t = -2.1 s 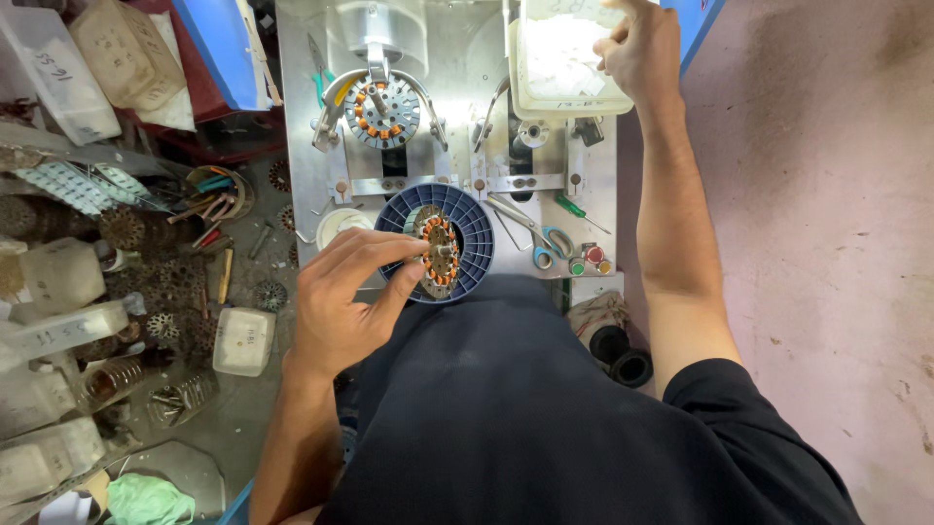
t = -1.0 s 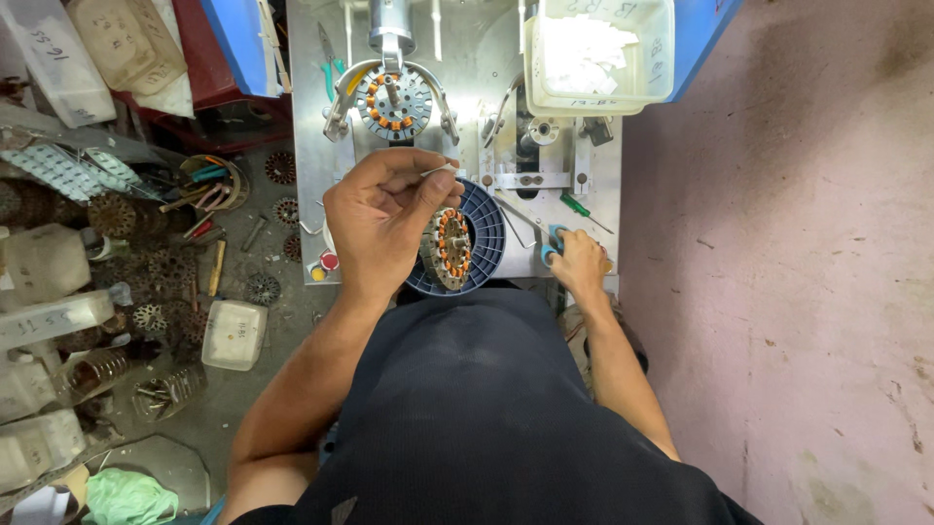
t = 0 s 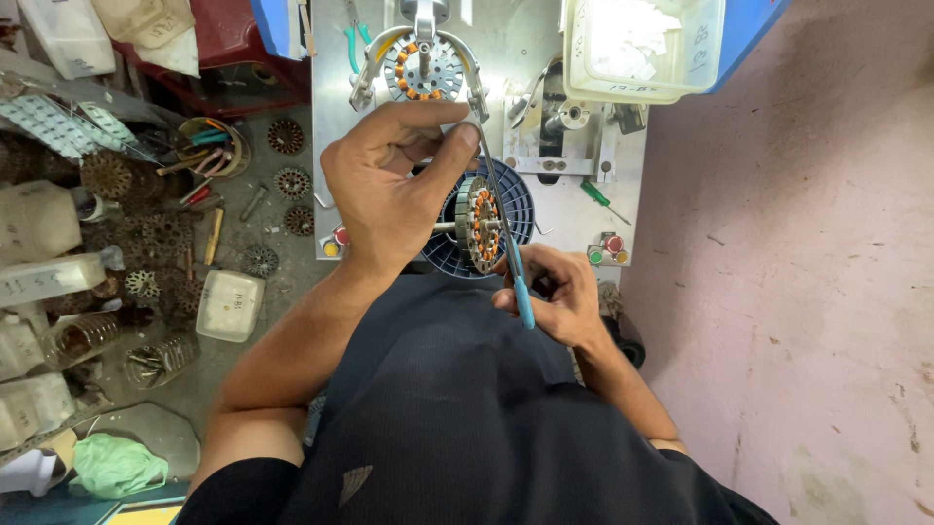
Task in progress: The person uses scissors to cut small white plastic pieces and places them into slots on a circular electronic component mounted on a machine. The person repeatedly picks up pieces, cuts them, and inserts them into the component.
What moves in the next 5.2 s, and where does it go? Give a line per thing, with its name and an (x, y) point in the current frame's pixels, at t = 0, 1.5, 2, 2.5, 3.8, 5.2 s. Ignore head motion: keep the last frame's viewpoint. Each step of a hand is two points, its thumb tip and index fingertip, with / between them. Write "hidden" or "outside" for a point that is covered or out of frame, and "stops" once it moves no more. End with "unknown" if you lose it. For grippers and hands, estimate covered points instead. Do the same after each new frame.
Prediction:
blue-handled scissors: (511, 251) (518, 203) (518, 203) (518, 203) (518, 203) (539, 287)
copper-wound stator with shaft: (479, 225) (479, 225) (479, 225) (479, 225) (460, 226) (500, 243)
small white plastic piece: (470, 121) (488, 265) (476, 257) (435, 233) (454, 218) (517, 162)
left hand: (468, 130)/(462, 110) (479, 264)/(476, 251) (462, 264)/(462, 252) (421, 250)/(412, 233) (420, 235)/(414, 210) (520, 167)/(515, 151)
right hand: (495, 299)/(500, 267) (495, 268)/(498, 262) (484, 268)/(487, 256) (445, 239)/(441, 217) (457, 228)/(453, 203) (515, 330)/(528, 301)

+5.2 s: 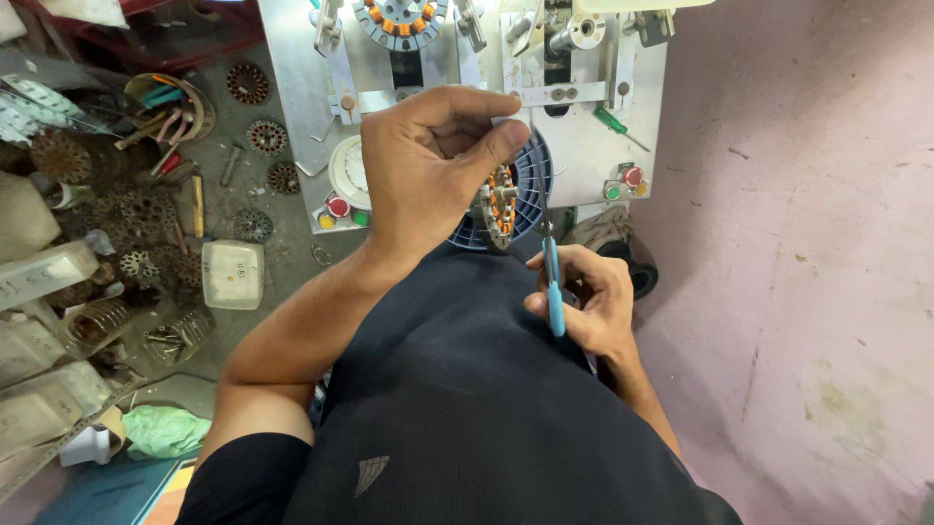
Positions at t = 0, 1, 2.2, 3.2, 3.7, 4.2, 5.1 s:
blue-handled scissors: (549, 241) (572, 209) (531, 146) stops
copper-wound stator with shaft: (498, 201) (498, 201) (498, 201) (468, 181) (466, 176) (474, 194) (482, 189)
small white plastic piece: (515, 120) (550, 127) (483, 211) hidden hidden (468, 206) hidden
left hand: (520, 126)/(512, 104) (553, 141)/(547, 119) (472, 224)/(468, 217) (450, 211)/(449, 193) stops
right hand: (527, 300)/(538, 264) (561, 266)/(579, 247) (489, 219)/(494, 206) (471, 204)/(458, 192) (464, 202)/(460, 193) (478, 212)/(476, 186) (478, 198)/(473, 188)

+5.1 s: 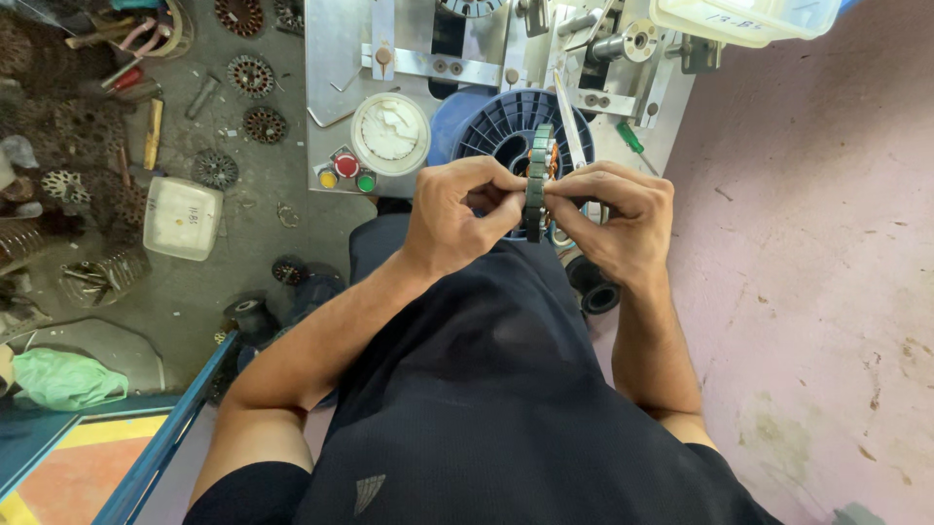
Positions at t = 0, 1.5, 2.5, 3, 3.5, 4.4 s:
copper-wound stator with shaft: (540, 182) (566, 155) stops
left hand: (518, 193)/(523, 188) (363, 116)/(339, 122) (555, 127)/(547, 113) (571, 140)/(572, 124) (650, 178)/(670, 115) (372, 67)/(372, 67)
right hand: (548, 191)/(549, 180) outside outside outside (730, 105)/(759, 89) outside

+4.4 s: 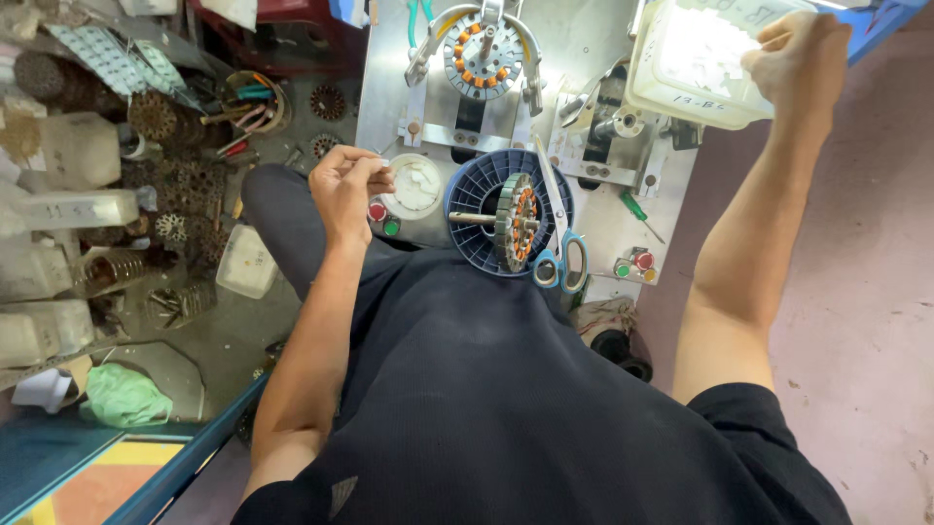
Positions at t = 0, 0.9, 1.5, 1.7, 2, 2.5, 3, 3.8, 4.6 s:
blue-handled scissors: (560, 222) (560, 222) (568, 222) (571, 222) (577, 223) (705, 225) (554, 282) (560, 283) (544, 195)
small white plastic piece: (382, 163) (559, 231) (550, 225) (537, 208) (535, 194) (532, 182) (535, 179) (526, 184) (534, 246)
left hand: (376, 156)/(375, 155) (544, 241)/(547, 214) (544, 227)/(551, 213) (532, 218)/(536, 199) (533, 201)/(535, 180) (532, 190)/(530, 166) (544, 190)/(538, 163) (532, 197)/(528, 173) (527, 246)/(526, 237)
right hand: (750, 61)/(762, 38) (563, 235)/(566, 231) (553, 270)/(581, 252) (553, 269)/(580, 254) (567, 265)/(589, 247) (643, 266)/(649, 239) (531, 336)/(546, 311) (535, 334)/(549, 312) (542, 256)/(547, 247)

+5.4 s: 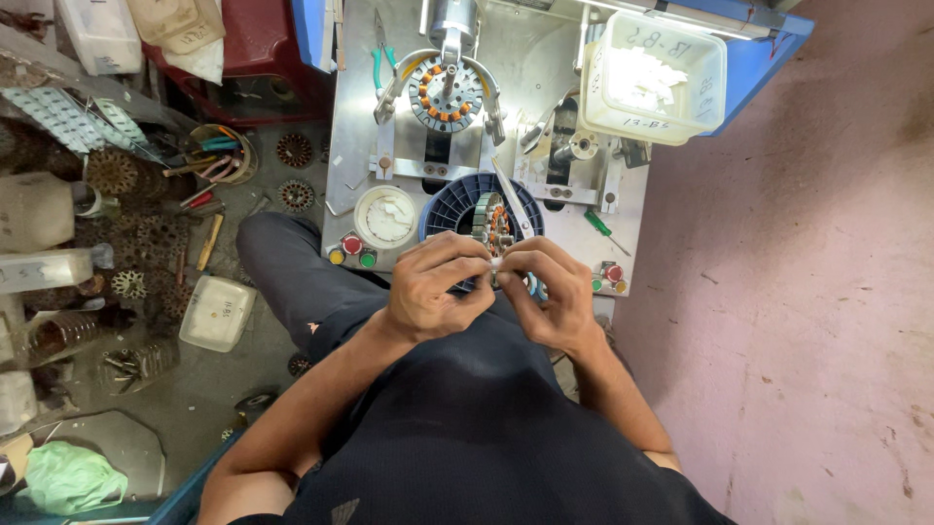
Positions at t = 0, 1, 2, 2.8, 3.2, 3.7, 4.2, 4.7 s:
copper-wound stator with shaft: (492, 227) (487, 251) (480, 236) (475, 251) (474, 250) (471, 240) stops
small white plastic piece: (495, 265) (490, 230) hidden hidden hidden hidden hidden hidden
left hand: (488, 274)/(486, 268) (505, 299)/(492, 198) (474, 273)/(469, 239) (459, 253)/(464, 246) (458, 254)/(458, 252) (459, 260)/(458, 246) (469, 289)/(462, 253) (472, 277)/(466, 243)
right hand: (503, 274)/(502, 260) (497, 237)/(497, 224) (486, 241)/(488, 232) (481, 251)/(485, 246) (482, 252)/(489, 256) (477, 257)/(482, 240) (470, 281)/(472, 251) (662, 80)/(659, 79)

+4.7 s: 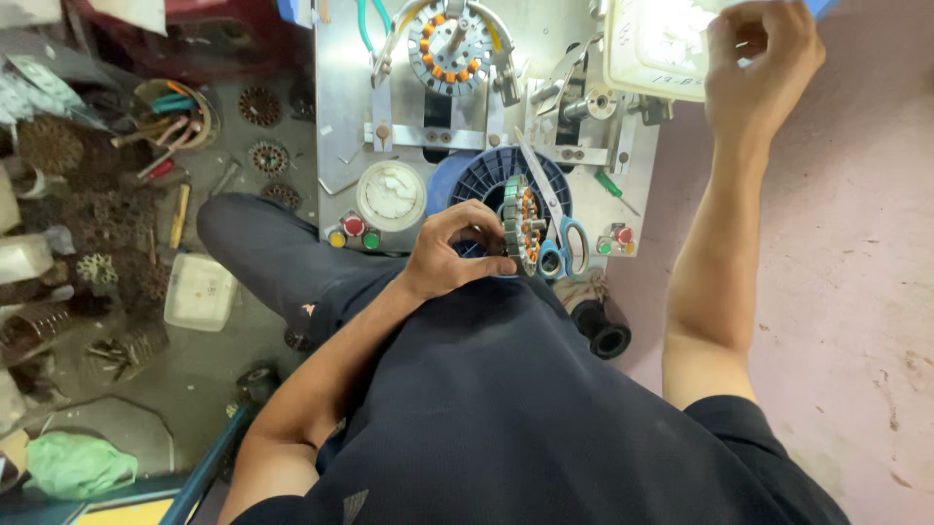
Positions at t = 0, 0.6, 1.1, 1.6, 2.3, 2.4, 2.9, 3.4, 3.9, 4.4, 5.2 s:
blue-handled scissors: (553, 210) (553, 210) (553, 210) (553, 210) (575, 215) (572, 213) (594, 227) (569, 269) (574, 276) (579, 225) (581, 220)
copper-wound stator with shaft: (521, 226) (567, 236) stops
small white plastic piece: hidden hidden hidden hidden (563, 200) (557, 186) (551, 160) (569, 155) (566, 157) (569, 189) (572, 248)
left hand: (517, 266)/(509, 230) (496, 215)/(501, 193) (514, 213)/(513, 189) (550, 208)/(545, 191) (567, 211)/(570, 181) (559, 203)/(560, 170) (553, 173)/(551, 148) (572, 164)/(574, 139) (563, 168)/(567, 149) (576, 200)/(569, 177) (568, 253)/(571, 240)
right hand: (719, 33)/(717, 33) (680, 33)/(697, 8) (700, 5)/(713, 3) outside (568, 257)/(591, 234) (564, 256)/(586, 232) (591, 264)/(597, 249) (545, 326)/(547, 293) (548, 322)/(553, 294) (573, 250)/(594, 231) (582, 252)/(585, 240)

